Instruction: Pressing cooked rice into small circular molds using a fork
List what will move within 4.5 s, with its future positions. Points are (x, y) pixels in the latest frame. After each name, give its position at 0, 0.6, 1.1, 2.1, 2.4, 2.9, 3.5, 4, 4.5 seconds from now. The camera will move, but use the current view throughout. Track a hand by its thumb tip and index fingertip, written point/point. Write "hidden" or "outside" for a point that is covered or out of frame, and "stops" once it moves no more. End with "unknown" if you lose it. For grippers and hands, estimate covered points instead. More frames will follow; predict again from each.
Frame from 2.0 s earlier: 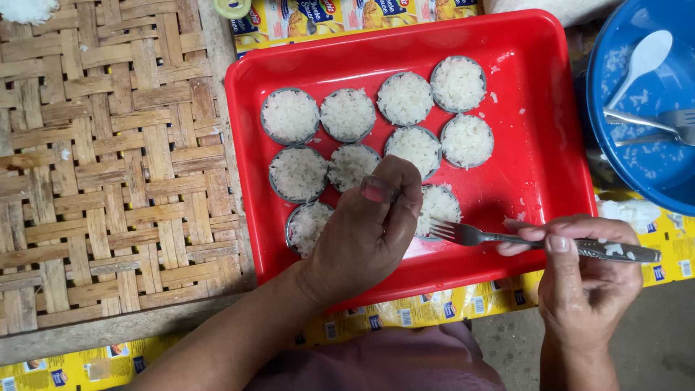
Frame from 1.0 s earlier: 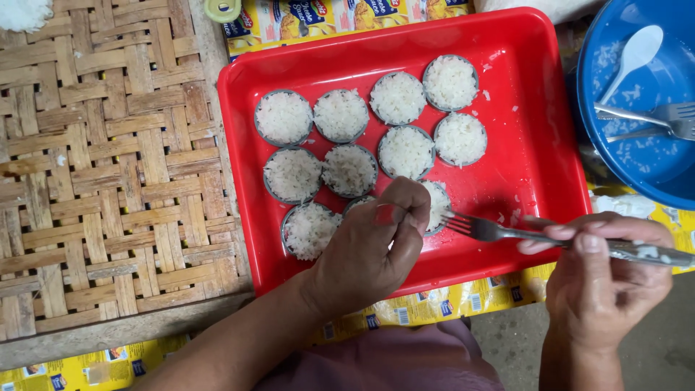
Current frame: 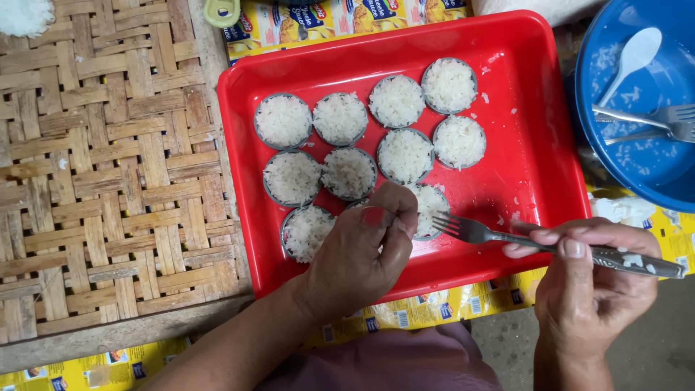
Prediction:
metal fork with rice-flecked handle: (554, 247) (538, 226) (530, 230) (523, 236) (506, 240) (542, 260) (519, 237) (568, 218) (534, 196)
metal fork with plain handle: (380, 218) (375, 215) (377, 213) (367, 211) (359, 215) (372, 211) (375, 207) (378, 204) (396, 213)
left hand: (398, 234)/(412, 220) (392, 231)/(403, 235) (396, 228)/(412, 218) (387, 219)/(398, 204) (383, 216)/(390, 213) (393, 217)/(405, 205) (394, 216)/(401, 207) (403, 211)/(413, 200) (408, 223)/(422, 220)
right hand: (574, 236)/(588, 234) (548, 218)/(564, 213) (544, 222)/(556, 217) (546, 247)/(556, 246) (516, 245)/(527, 244) (563, 265)/(569, 264) (534, 240)/(540, 240) (606, 215)/(623, 206) (545, 187)/(553, 180)

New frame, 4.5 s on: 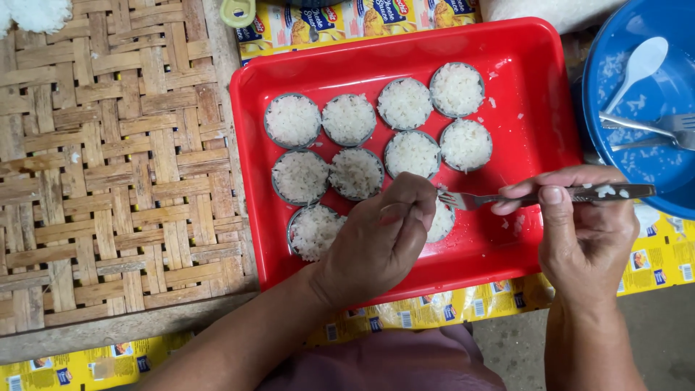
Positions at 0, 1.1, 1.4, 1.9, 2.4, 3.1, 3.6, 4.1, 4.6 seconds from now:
metal fork with rice-flecked handle: (538, 197) (568, 230) (573, 237) (566, 218) (557, 212) (563, 221) (527, 241) (512, 251) (546, 242)
metal fork with plain handle: (402, 211) (401, 208) (387, 210) (394, 210) (380, 209) (387, 208) (380, 192) (383, 207) (384, 204)
left hand: (414, 221)/(428, 217) (414, 222)/(419, 217) (406, 220)/(414, 217) (408, 224)/(422, 210) (401, 220)/(413, 210) (401, 222)/(417, 210) (402, 209)/(411, 195) (404, 217)/(415, 210) (399, 220)/(410, 206)
right hand: (549, 188)/(557, 181) (594, 224)/(599, 216) (608, 230)/(611, 220) (600, 210)/(605, 202) (588, 203)/(591, 195) (591, 209)/(596, 204) (546, 232)/(548, 223) (514, 247)/(519, 244) (565, 234)/(575, 225)

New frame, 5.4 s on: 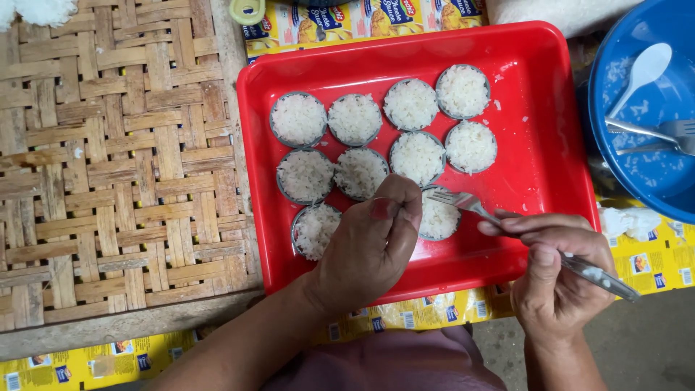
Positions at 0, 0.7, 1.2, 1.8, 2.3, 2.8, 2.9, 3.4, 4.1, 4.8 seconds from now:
metal fork with rice-flecked handle: (527, 239) (514, 236) (524, 232) (521, 254) (533, 248) (526, 248) (572, 257) (589, 258) (448, 240) (411, 230)
metal fork with plain handle: (389, 209) (394, 217) (383, 224) (366, 216) (388, 215) (391, 223) (389, 215) (366, 204) (232, 231) (220, 242)
left hand: (404, 223)/(413, 212) (412, 225)/(418, 227) (401, 235)/(412, 239) (392, 220)/(399, 218) (407, 223)/(408, 221) (406, 227)/(414, 221) (408, 221)/(406, 225) (390, 213)/(396, 211) (259, 232)/(253, 222) (247, 249)/(240, 238)
right hand: (539, 242)/(541, 241) (523, 237)/(526, 237) (537, 231)/(535, 232) (532, 255)/(533, 257) (548, 252)/(552, 246) (541, 251)/(537, 245) (636, 273)/(610, 256) (641, 267)/(636, 258) (458, 235)/(454, 224) (414, 225)/(412, 216)

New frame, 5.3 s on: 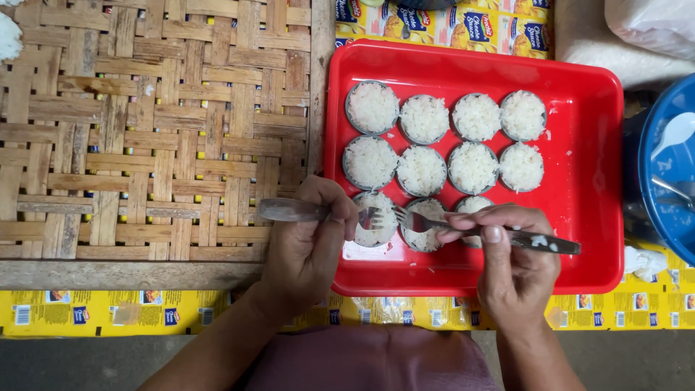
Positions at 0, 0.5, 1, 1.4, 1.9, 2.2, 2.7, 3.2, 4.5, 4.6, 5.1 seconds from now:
metal fork with rice-flecked handle: (484, 232) (482, 238) (473, 228) (497, 238) (482, 233) (477, 234) (468, 226) (506, 241) (449, 228) (469, 229) (500, 223)
metal fork with plain handle: (320, 213) (337, 216) (320, 213) (308, 208) (307, 207) (295, 210) (291, 208) (295, 207) (294, 208) (298, 208) (312, 204)
left hand: (336, 225)/(346, 217) (353, 226)/(363, 221) (334, 226)/(346, 217) (322, 223)/(335, 213) (321, 223)/(334, 211) (314, 223)/(320, 211) (307, 219)/(315, 208) (311, 221)/(324, 211) (311, 218)/(320, 211) (314, 220)/(322, 211) (331, 217)/(341, 207)
right hand: (487, 225)/(484, 219) (483, 233)/(483, 225) (495, 220)/(485, 214) (514, 231)/(509, 221) (503, 225)/(501, 217) (493, 225)/(488, 221) (487, 222)/(480, 213) (529, 235)/(527, 228) (447, 232)/(446, 226) (483, 226)/(476, 219) (516, 215)/(512, 206)

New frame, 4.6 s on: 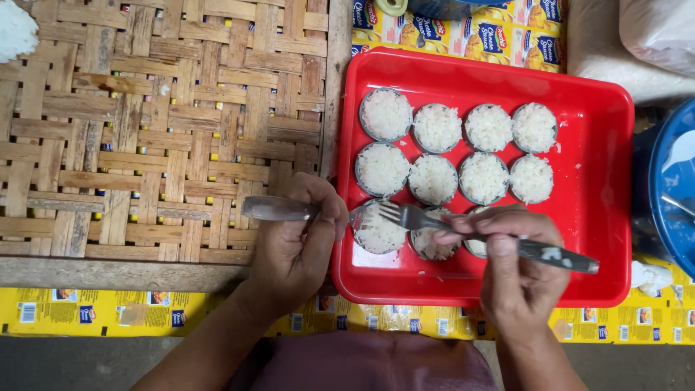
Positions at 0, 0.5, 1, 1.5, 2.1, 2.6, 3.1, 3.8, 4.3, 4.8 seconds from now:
metal fork with rice-flecked handle: (483, 238) (514, 232) (530, 195) (531, 190) (589, 235) outside outside outside stops
metal fork with plain handle: (311, 213) (325, 208) (364, 181) (372, 175) (415, 175) outside (667, 127) (638, 140) (632, 161) (667, 164)
metal fork with ornate handle: (682, 206) (682, 206) (682, 206) (682, 206) (682, 206) (682, 206) (682, 206) (661, 193) outside outside
left hand: (326, 224)/(335, 216) (343, 222)/(354, 213) (391, 194)/(402, 185) (396, 186)/(410, 179) (482, 192)/(493, 200) outside outside outside outside/(664, 144) outside
right hand: (496, 234)/(489, 227) (527, 224)/(523, 215) (542, 186)/(540, 180) (545, 185)/(543, 181) (581, 236)/(582, 222) outside outside outside outside outside

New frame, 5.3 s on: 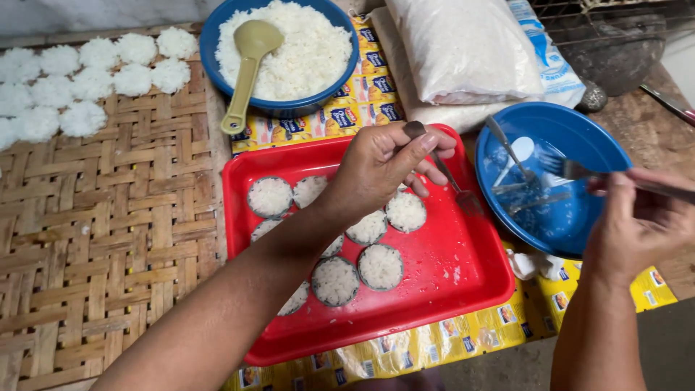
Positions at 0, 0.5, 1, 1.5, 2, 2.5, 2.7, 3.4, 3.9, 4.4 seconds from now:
metal fork with ornate handle: (624, 180) (569, 221) (445, 208) (419, 221) (409, 225) (433, 221) (437, 224) (445, 224) (437, 214) (435, 213)
small metal fork: (440, 165) (287, 192) (278, 214) (296, 216) (304, 223) (294, 222) (305, 218) (304, 214) (313, 216) (314, 217)
left hand: (431, 142)/(450, 147) (242, 179)/(263, 180) (261, 213)/(284, 211) (285, 216)/(278, 203) (293, 224)/(297, 215) (280, 225)/(286, 213) (297, 222)/(301, 211) (296, 216)/(299, 202) (305, 216)/(310, 208) (306, 218)/(311, 208)
right hand: (620, 175)/(640, 173) (620, 213)/(605, 193) (462, 205)/(468, 198) (438, 221)/(439, 217) (429, 224)/(427, 221) (459, 221)/(475, 210) (457, 218)/(477, 213) (478, 222)/(487, 217) (463, 209)/(473, 206) (458, 208)/(468, 204)

